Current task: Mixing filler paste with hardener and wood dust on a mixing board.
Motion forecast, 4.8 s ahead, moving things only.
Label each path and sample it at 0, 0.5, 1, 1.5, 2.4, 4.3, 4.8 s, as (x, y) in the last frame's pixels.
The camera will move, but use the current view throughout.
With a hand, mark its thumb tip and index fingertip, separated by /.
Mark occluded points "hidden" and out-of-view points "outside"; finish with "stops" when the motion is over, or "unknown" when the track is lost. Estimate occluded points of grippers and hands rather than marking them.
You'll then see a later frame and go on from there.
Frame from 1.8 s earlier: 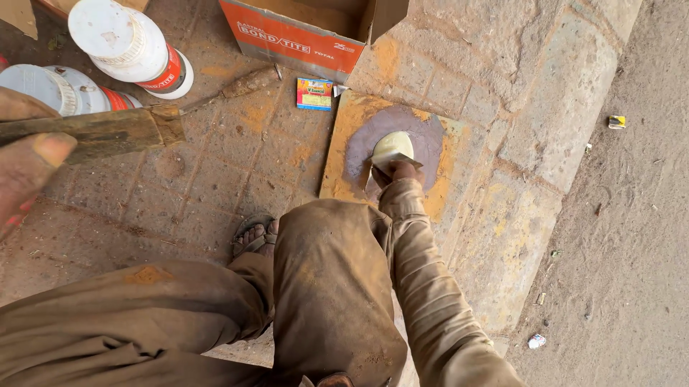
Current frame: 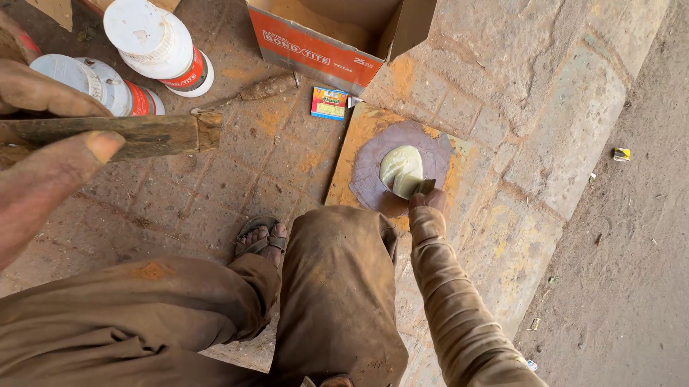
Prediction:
stained metal scraper blade: (118, 135) (122, 133) (127, 138) (98, 136) (93, 112) (96, 87) (124, 79)
dark metal scraper blade: (418, 187) (422, 154) (389, 179) (400, 171) (398, 183) (417, 179) (398, 166)
left hand: (114, 137)/(105, 119) (123, 154)/(108, 135) (106, 145)/(97, 126) (77, 140)/(82, 114) (61, 142)/(70, 148) (68, 106)/(76, 86) (125, 111)/(135, 83)
right hand: (420, 196)/(420, 200) (427, 160)/(420, 147) (397, 188)/(383, 181) (419, 170)/(406, 163) (417, 178)/(403, 175) (412, 183)/(408, 182) (400, 185)/(394, 174)

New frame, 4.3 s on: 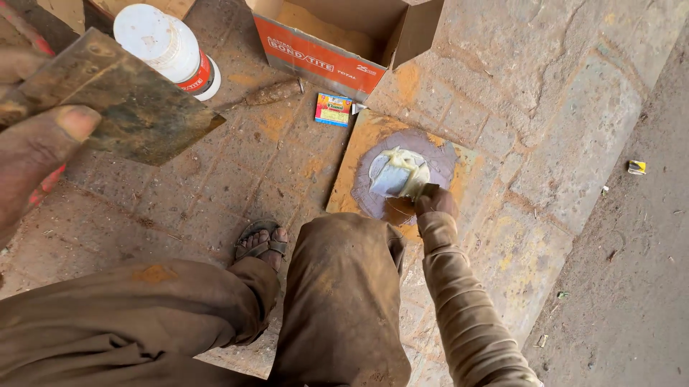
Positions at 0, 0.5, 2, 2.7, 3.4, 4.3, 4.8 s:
stained metal scraper blade: (121, 102) (146, 96) (150, 116) (140, 108) (152, 116) (156, 121) (189, 131)
dark metal scraper blade: (425, 191) (406, 178) (402, 190) (425, 182) (408, 167) (413, 174) (454, 157)
left hand: (95, 121)/(103, 102) (145, 126)/(156, 100) (127, 128)/(124, 89) (105, 125)/(120, 92) (113, 141)/(113, 134) (117, 133)/(124, 127) (154, 134)/(151, 101)
right hand: (421, 196)/(417, 194) (408, 197)/(403, 186) (417, 179)/(405, 179) (430, 197)/(422, 193) (417, 160)/(410, 155) (429, 180)/(413, 177) (466, 170)/(459, 153)

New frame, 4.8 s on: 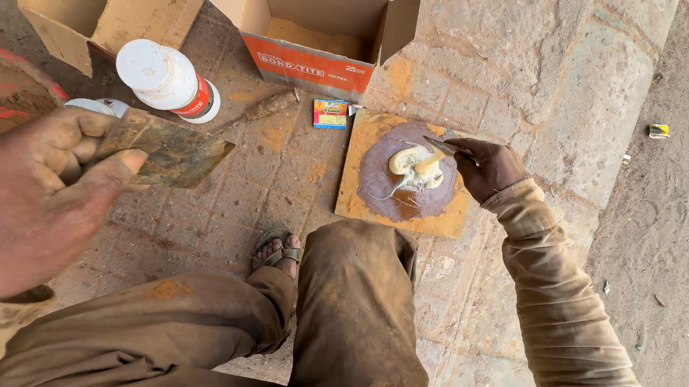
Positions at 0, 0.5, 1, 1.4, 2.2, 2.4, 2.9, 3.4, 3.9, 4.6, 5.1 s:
stained metal scraper blade: (167, 148) (362, 99) (429, 184) (417, 182) (416, 164) (423, 173) (426, 187) (424, 183) (267, 103) (262, 154) (260, 172)
dark metal scraper blade: (444, 147) (453, 172) (444, 163) (432, 163) (445, 201) (473, 202) (444, 184) (439, 162) (434, 191) (490, 177) (487, 187)
left hand: (132, 153)/(130, 125) (340, 109)/(343, 90) (409, 195)/(426, 181) (400, 199)/(418, 184) (399, 170)/(416, 163) (399, 175)/(418, 170) (408, 184)/(426, 181) (400, 187)/(420, 183) (236, 104)/(263, 87) (257, 184)/(255, 165) (348, 16)/(337, 8)
right hand: (457, 159)/(449, 143) (449, 177)/(446, 171) (453, 172)/(450, 172) (439, 175)/(435, 177) (450, 208)/(446, 198) (469, 206)/(466, 192) (452, 190)/(445, 179) (444, 171)/(440, 160) (441, 192)/(440, 190) (488, 183)/(489, 172) (486, 191)/(491, 186)

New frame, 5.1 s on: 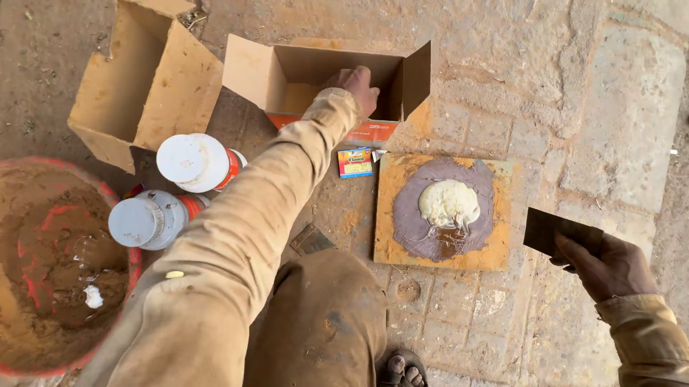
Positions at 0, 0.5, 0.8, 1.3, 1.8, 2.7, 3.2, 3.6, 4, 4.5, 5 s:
dark metal scraper blade: (560, 235) (567, 226) (553, 214) (563, 220) (572, 231) (585, 240) (518, 225) (454, 200) (529, 228) (540, 226) (553, 237)
left hand: (376, 96)/(362, 89) (348, 130)/(344, 123) (351, 118)/(342, 107) (350, 87)/(340, 70) (409, 155)/(403, 142) (443, 183)/(441, 174) (377, 196)/(370, 186) (315, 179)/(309, 172) (332, 103)/(332, 95) (349, 99)/(350, 95) (355, 87)/(356, 85)
right hand: (562, 242)/(563, 231) (566, 231)/(566, 224) (554, 219)/(550, 211) (565, 227)/(561, 218) (575, 237)/(569, 226) (587, 246)/(581, 236) (523, 230)/(519, 219) (460, 209)/(454, 199) (531, 235)/(531, 224) (546, 232)/(546, 222) (554, 243)/(556, 232)

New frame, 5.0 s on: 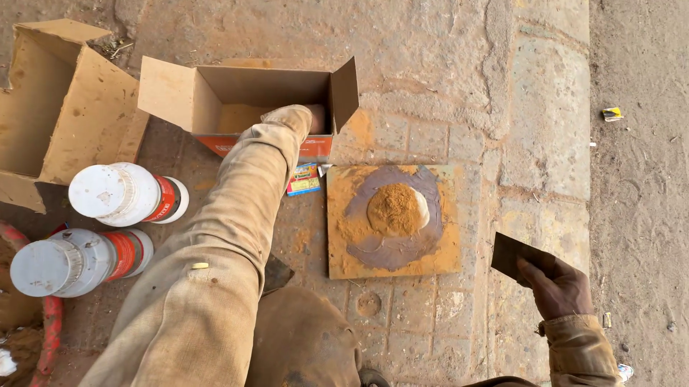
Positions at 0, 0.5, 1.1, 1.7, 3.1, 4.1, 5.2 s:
dark metal scraper blade: (521, 258) (519, 258) (527, 256) (531, 261) (414, 196) (397, 206) (405, 230)
left hand: (325, 120)/(326, 118) (321, 117)/(320, 115) (307, 100)/(306, 94) (392, 202)/(388, 192) (212, 319)/(215, 306) (216, 327)/(216, 314) (221, 326)/(222, 313)
right hand: (522, 264)/(523, 253) (521, 264)/(521, 253) (530, 260)/(531, 250) (532, 264)/(531, 253) (417, 203)/(411, 197) (399, 215)/(393, 210) (414, 221)/(408, 216)

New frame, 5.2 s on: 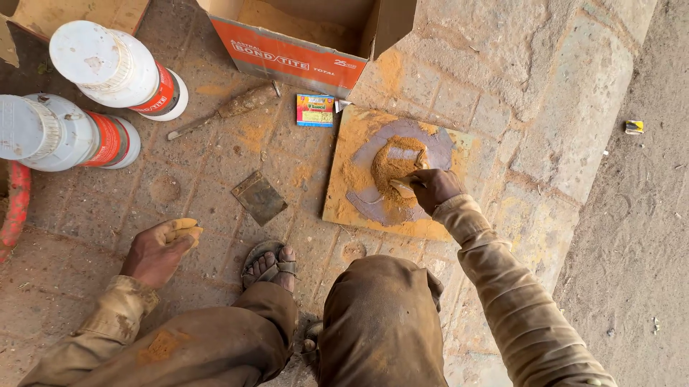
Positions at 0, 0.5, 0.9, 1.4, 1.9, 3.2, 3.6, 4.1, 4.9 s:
dark metal scraper blade: (404, 186) (402, 188) (399, 174) (411, 182) (412, 171) (392, 181) (405, 172) (393, 196) (399, 175)
left hand: (193, 238)/(194, 225) (193, 236)/(192, 224) (193, 236)/(193, 222) (193, 231)/(195, 217) (202, 226)/(201, 213) (203, 227)/(203, 213) stops
right hand: (416, 180)/(410, 173) (405, 187)/(399, 180) (402, 178)/(394, 173) (410, 189)/(403, 185) (410, 178)/(403, 172) (400, 180)/(392, 176) (407, 172)/(400, 168) (399, 197)/(393, 191) (399, 188)/(394, 183)

